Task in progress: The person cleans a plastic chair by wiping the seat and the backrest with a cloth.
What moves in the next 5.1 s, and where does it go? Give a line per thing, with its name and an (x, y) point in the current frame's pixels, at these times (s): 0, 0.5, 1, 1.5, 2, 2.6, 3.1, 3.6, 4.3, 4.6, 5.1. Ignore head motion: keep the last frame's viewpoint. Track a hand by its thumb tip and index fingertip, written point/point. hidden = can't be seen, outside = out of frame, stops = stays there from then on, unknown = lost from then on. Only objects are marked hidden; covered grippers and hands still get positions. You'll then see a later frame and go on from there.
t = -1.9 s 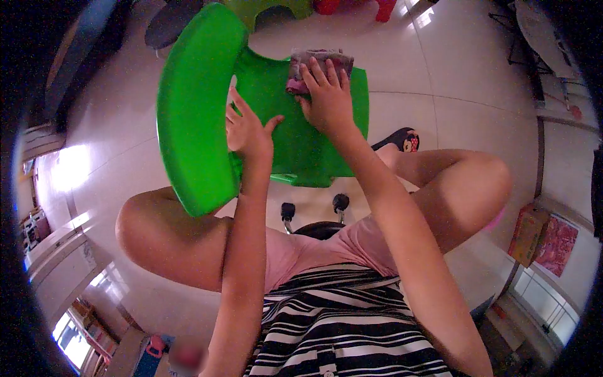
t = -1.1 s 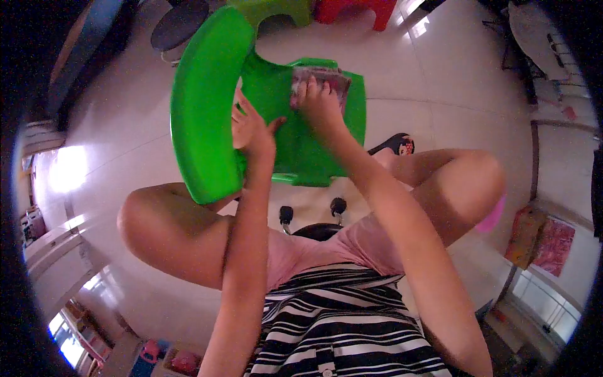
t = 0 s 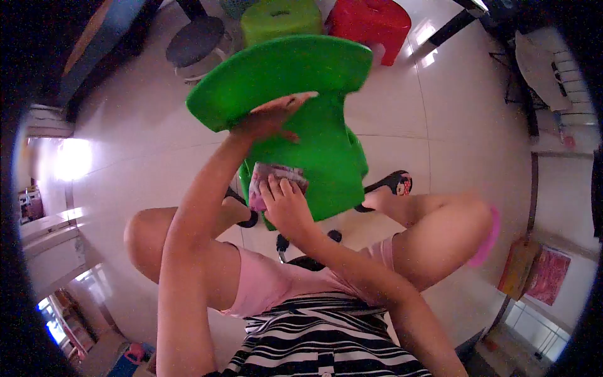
pink and grey cloth: (277, 187) (275, 189) (272, 195) (247, 179) (257, 184) (296, 207) (290, 200) (268, 153) (265, 132) (264, 132) (267, 145)
left hand: (298, 138)/(313, 92) (229, 194)/(230, 182) (256, 211)/(268, 200) (254, 209)/(266, 203) (248, 206)/(261, 198) (249, 205)/(261, 200) (241, 204)/(261, 196) stops
right hand: (271, 203)/(266, 181) (276, 212)/(265, 189) (276, 219)/(260, 199) (247, 202)/(230, 187) (268, 201)/(248, 193) (305, 231)/(285, 215) (295, 218)/(276, 203) (272, 168)/(253, 153) (270, 148)/(250, 132) (264, 149)/(249, 133) (268, 164)/(255, 147)

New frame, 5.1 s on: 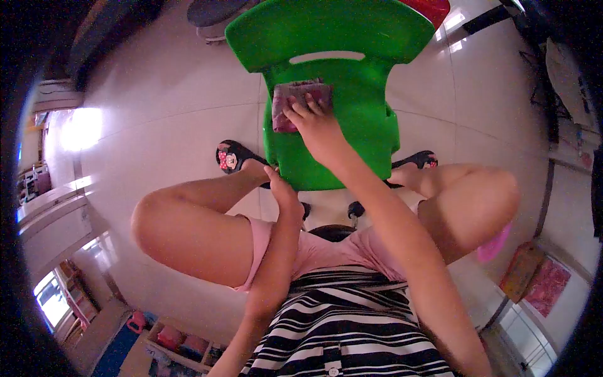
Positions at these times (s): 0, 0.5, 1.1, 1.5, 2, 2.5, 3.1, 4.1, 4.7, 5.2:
pink and grey cloth: (301, 106) (321, 167) (323, 169) (321, 149) (321, 98) stops
left hand: (263, 168)/(284, 160) (264, 166)/(283, 160) (268, 163)/(287, 160) (268, 162)/(284, 159) (266, 161)/(282, 156) (193, 192)/(179, 160) unknown
right hand: (302, 125)/(288, 106) (323, 193)/(308, 171) (326, 195)/(309, 171) (322, 170)/(306, 147) (321, 113)/(306, 92) (319, 115)/(306, 93) (320, 116)/(306, 93) (322, 118)/(307, 94) (322, 116)/(307, 95) (321, 111)/(308, 90)

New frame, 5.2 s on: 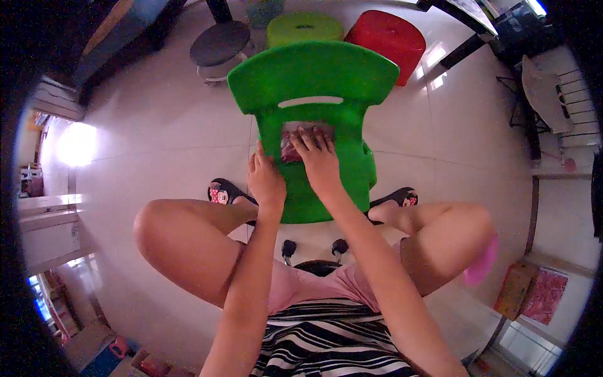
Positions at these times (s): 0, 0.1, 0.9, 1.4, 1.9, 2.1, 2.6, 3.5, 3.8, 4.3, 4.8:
pink and grey cloth: (307, 141) (308, 139) (312, 140) (324, 173) (337, 203) (339, 203) (338, 194) (336, 139) stops
right hand: (306, 154)/(295, 135) (309, 152)/(297, 133) (315, 154)/(299, 138) (328, 191)/(311, 170) (346, 225)/(326, 204) (346, 226)/(328, 204) (339, 215)/(327, 191) (336, 154)/(327, 133) (337, 151)/(328, 130) (326, 148)/(327, 132) (332, 123)/(332, 117)

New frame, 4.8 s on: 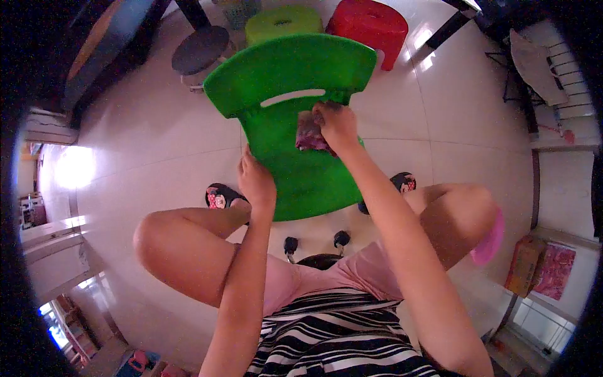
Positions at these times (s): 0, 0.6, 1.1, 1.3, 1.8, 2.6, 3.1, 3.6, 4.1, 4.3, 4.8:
pink and grey cloth: (318, 129) (324, 114) (328, 108) (328, 109) (329, 111) (332, 144) (335, 168) (337, 188) (336, 187) (336, 184) (332, 160)
right hand: (317, 116)/(316, 110) (324, 110)/(318, 98) (322, 124)/(319, 102) (316, 119)/(313, 101) (315, 114)/(314, 107) (329, 159)/(319, 153) (336, 187)/(325, 180) (339, 209)/(329, 201) (338, 205)/(328, 182) (336, 200)/(327, 175) (328, 174)/(324, 147)

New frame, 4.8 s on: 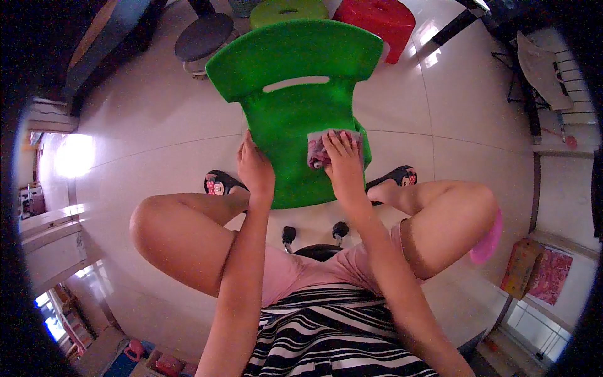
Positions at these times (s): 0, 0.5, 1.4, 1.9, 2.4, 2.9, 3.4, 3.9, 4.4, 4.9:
green plastic chair: (301, 114) (300, 114) (299, 115) (300, 115) (299, 114) (299, 114) (299, 114) (299, 116) (295, 113) (292, 105)
pink and grey cloth: (334, 150) (330, 129) (331, 133) (328, 92) (332, 107) (330, 127) (329, 173) (328, 168) (389, 79) (350, 36)
left hand: (255, 150)/(248, 132) (255, 150)/(248, 131) (255, 149)/(249, 132) (255, 146)/(247, 131) (256, 149)/(249, 133) (256, 146)/(250, 131) (254, 146)/(249, 134) (222, 117)/(227, 108) (212, 56)/(226, 59) (205, 61)/(223, 59)
right hand: (330, 164)/(326, 136) (328, 141)/(324, 115) (326, 140)/(320, 125) (335, 101)/(332, 84) (326, 119)/(321, 103) (326, 140)/(318, 126) (330, 192)/(318, 173) (334, 187)/(325, 167) (389, 84)/(391, 78) (341, 63)/(336, 27)

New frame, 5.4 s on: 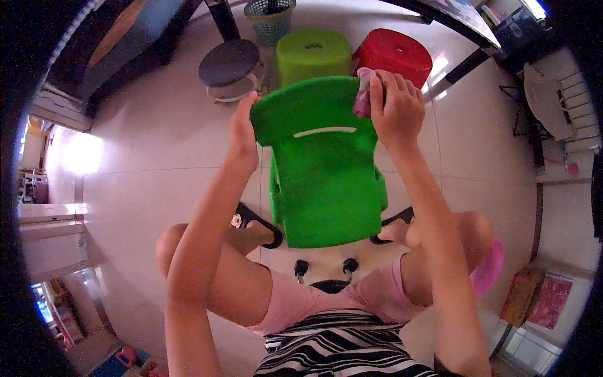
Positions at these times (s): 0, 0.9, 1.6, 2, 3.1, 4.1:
pink and grey cloth: (377, 94) (294, 96) (300, 97) (377, 94) (356, 94) (299, 102)
left hand: (251, 94)/(262, 97) (245, 96)/(262, 97) (250, 98)/(264, 106) (251, 99)/(263, 106) (248, 110)/(254, 125) (252, 104)/(265, 114)
right hand: (376, 80)/(380, 73) (262, 89)/(273, 91) (271, 88)/(284, 88) (379, 77)/(382, 80) (340, 77)/(346, 83) (271, 91)/(282, 95)

